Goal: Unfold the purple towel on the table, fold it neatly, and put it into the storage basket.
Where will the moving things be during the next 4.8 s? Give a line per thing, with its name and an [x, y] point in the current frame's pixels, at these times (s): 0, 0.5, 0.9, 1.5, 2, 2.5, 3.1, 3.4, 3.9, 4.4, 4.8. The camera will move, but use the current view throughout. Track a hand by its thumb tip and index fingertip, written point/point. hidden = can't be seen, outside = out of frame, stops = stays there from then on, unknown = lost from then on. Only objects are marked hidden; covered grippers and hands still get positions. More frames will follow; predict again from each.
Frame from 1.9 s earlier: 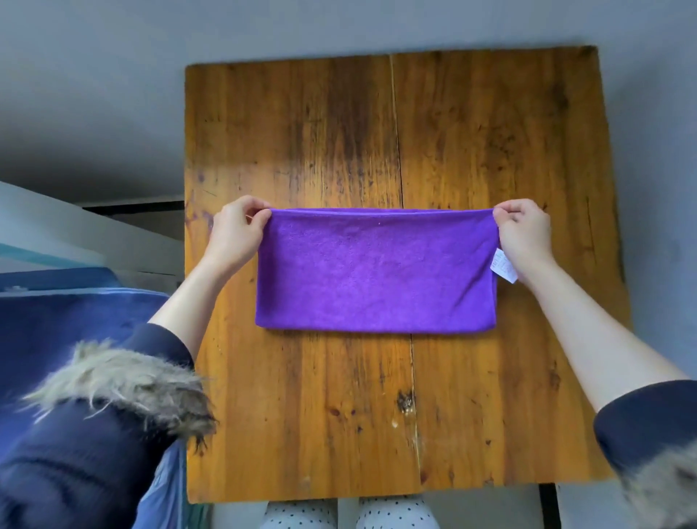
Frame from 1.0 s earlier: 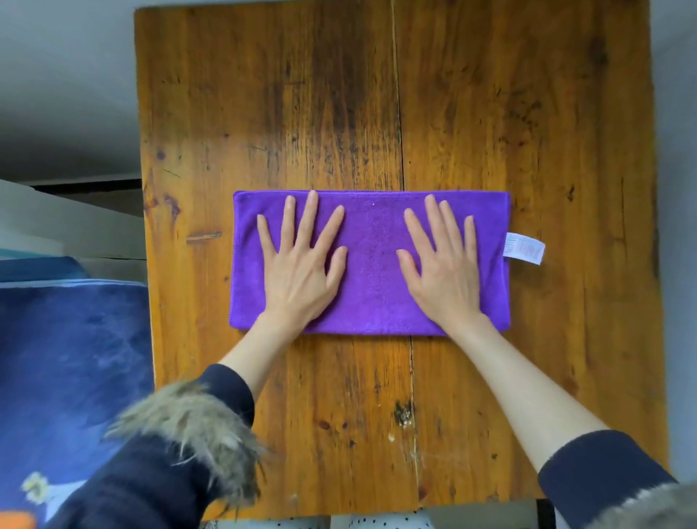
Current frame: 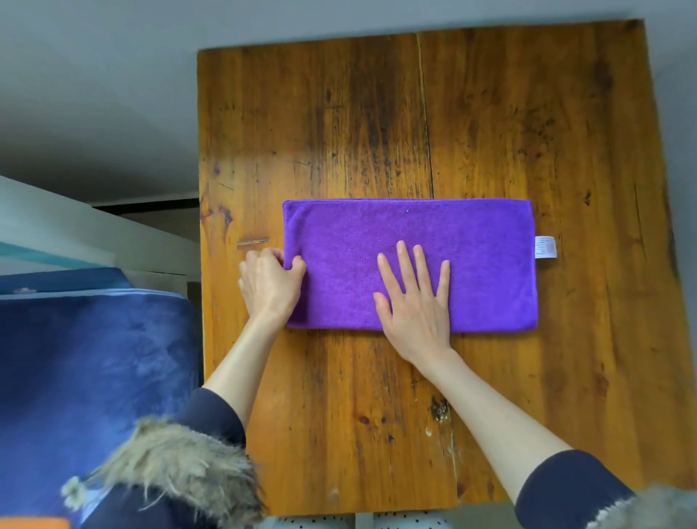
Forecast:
purple towel: [411, 265] [387, 255] [440, 252] [441, 257] [447, 254] [450, 256] [450, 256] [450, 256] [446, 258] [431, 336] [327, 436]
left hand: [294, 254]/[287, 260] [284, 232]/[280, 230] [468, 241]/[455, 220] [456, 245]/[467, 226] [439, 270]/[430, 232] [445, 250]/[442, 214] [430, 258]/[428, 213] [432, 298]/[426, 261] [408, 240]/[385, 237] [386, 337]/[379, 326] [271, 449]/[263, 431]
right hand: [379, 293]/[386, 256] [390, 279]/[392, 241] [510, 284]/[494, 273] [499, 264]/[491, 264] [508, 246]/[506, 251] [492, 246]/[496, 210] [497, 263]/[512, 225] [473, 303]/[480, 263] [493, 248]/[488, 261] [467, 320]/[468, 311] [366, 399]/[355, 381]

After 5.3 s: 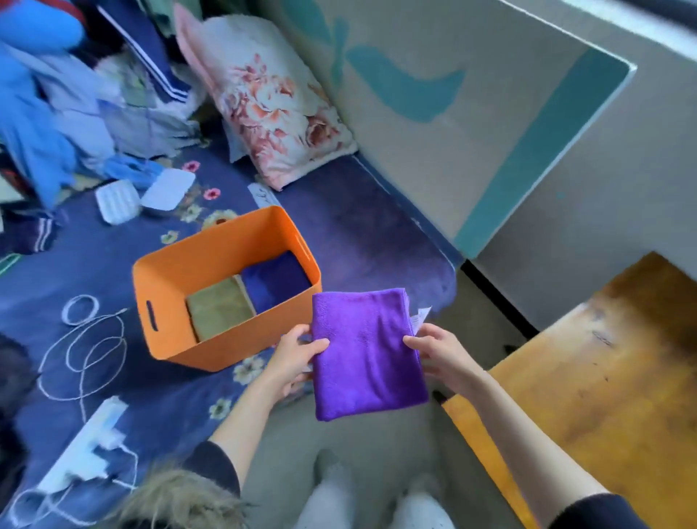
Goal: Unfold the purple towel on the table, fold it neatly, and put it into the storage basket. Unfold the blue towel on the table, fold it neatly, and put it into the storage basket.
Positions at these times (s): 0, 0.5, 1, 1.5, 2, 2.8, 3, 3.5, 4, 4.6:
purple towel: [366, 352] [217, 278] [213, 298] [211, 297] [213, 296] [213, 296] [213, 296] [213, 296] hidden hidden
left hand: [328, 341]/[325, 335] [187, 286]/[182, 285] [191, 307]/[184, 311] [191, 307]/[179, 291] [230, 332]/[206, 289] [206, 245]/[204, 228] [223, 246]/[228, 227] [328, 334]/[354, 317] outside unknown
right hand: [404, 342]/[403, 339] [247, 263]/[244, 258] [239, 290]/[236, 286] [242, 293]/[250, 287] [239, 319]/[222, 282] [248, 233]/[254, 211] [274, 237]/[285, 215] [368, 415]/[413, 403] unknown

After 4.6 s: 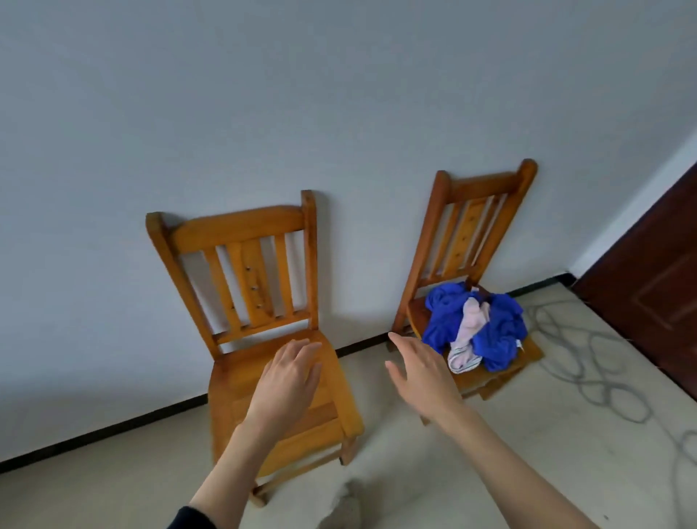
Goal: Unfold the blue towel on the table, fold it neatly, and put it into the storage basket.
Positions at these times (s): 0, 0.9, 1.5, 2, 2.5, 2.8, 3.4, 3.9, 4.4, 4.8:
blue towel: [501, 330] [501, 330] [502, 325] [516, 306] [559, 269] [581, 243] [557, 225] [453, 332] outside hidden
left hand: [320, 359]/[321, 336] [469, 299]/[468, 296] [482, 340]/[475, 337] [516, 303]/[514, 303] [578, 233]/[577, 231] [617, 163]/[619, 156] [587, 141]/[590, 153] [430, 220]/[446, 234] unknown
right hand: [386, 356]/[390, 327] [517, 312]/[518, 306] [498, 342]/[496, 339] [529, 310]/[526, 309] [600, 219]/[594, 222] [630, 159]/[628, 172] [601, 147]/[600, 144] [410, 221]/[419, 243] outside outside

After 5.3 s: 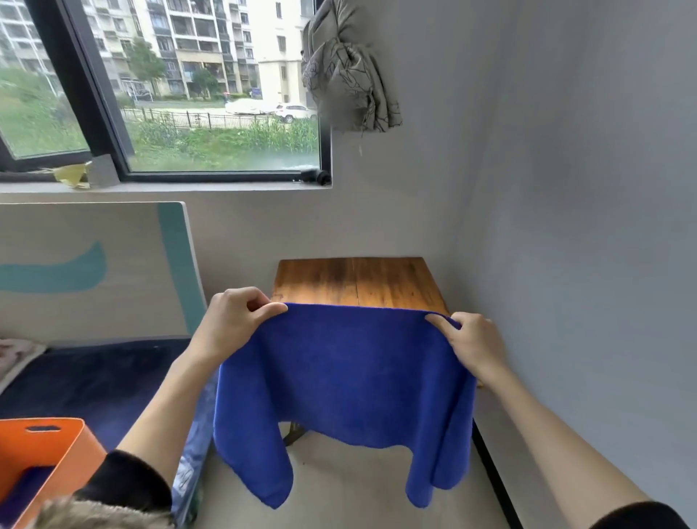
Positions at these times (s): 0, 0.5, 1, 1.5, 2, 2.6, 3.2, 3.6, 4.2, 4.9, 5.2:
blue towel: [346, 382] [352, 316] [367, 305] [363, 314] [353, 320] [348, 320] [353, 320] [353, 325] [369, 317] [362, 321] [363, 318]
left hand: [282, 303]/[271, 316] [298, 285]/[294, 289] [315, 267]/[314, 271] [304, 305]/[302, 301] [300, 318]/[289, 299] [309, 345]/[305, 323] [369, 341]/[366, 324] [401, 355]/[399, 329] [403, 331]/[404, 329] [430, 323]/[422, 320] [431, 322]/[430, 323]
right hand: [428, 311]/[461, 339] [422, 283]/[423, 289] [407, 267]/[412, 274] [369, 295]/[370, 291] [324, 333]/[332, 309] [327, 334]/[330, 320] [422, 327]/[424, 327] [441, 336]/[443, 340] [447, 316]/[447, 317] [436, 302]/[438, 311] [443, 300]/[442, 296]

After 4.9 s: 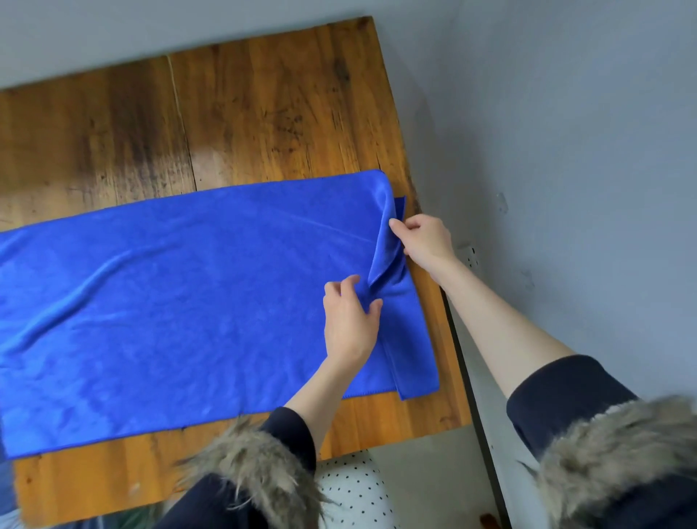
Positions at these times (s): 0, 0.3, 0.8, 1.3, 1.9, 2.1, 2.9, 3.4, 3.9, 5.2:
blue towel: [218, 305] [216, 304] [197, 318] [115, 343] [27, 355] [27, 348] [155, 312] [179, 347] [164, 350] [166, 347]
left hand: [376, 296]/[358, 277] [377, 294]/[375, 296] [316, 329]/[311, 354] [64, 383]/[75, 403] outside outside [137, 329]/[126, 296] [148, 359]/[160, 326] [60, 286]/[62, 261] [54, 276]/[47, 276]
right hand: [395, 218]/[398, 234] [412, 209]/[412, 205] [371, 187]/[365, 191] [71, 205]/[67, 217] outside [69, 268]/[87, 238] [239, 346]/[251, 298] [256, 370]/[277, 363] [237, 221]/[244, 199] [247, 202]/[250, 192]

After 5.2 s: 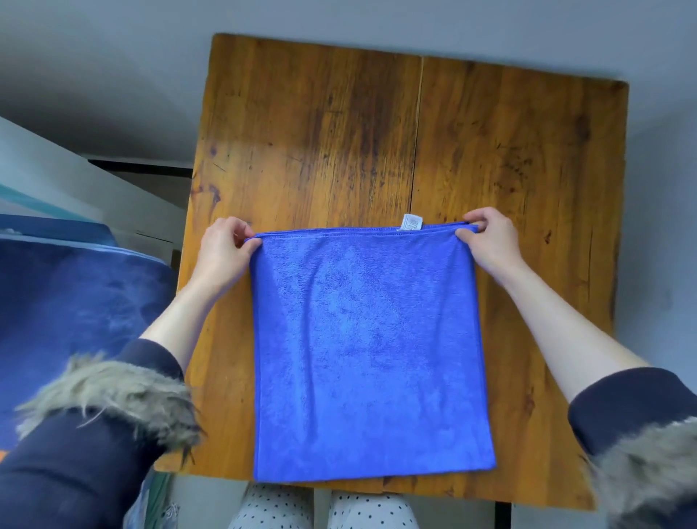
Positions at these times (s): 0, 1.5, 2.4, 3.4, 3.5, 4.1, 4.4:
blue towel: [369, 351] hidden [303, 243] [336, 375] [335, 363] [343, 299] [345, 291]
left hand: [256, 238]/[253, 238] outside outside [200, 395]/[205, 403] [201, 371]/[206, 379] [225, 228]/[230, 231] [233, 222]/[239, 226]
right hand: [459, 228]/[461, 218] outside outside [468, 412]/[466, 417] [472, 382]/[472, 387] [465, 243]/[460, 240] [458, 238]/[453, 241]

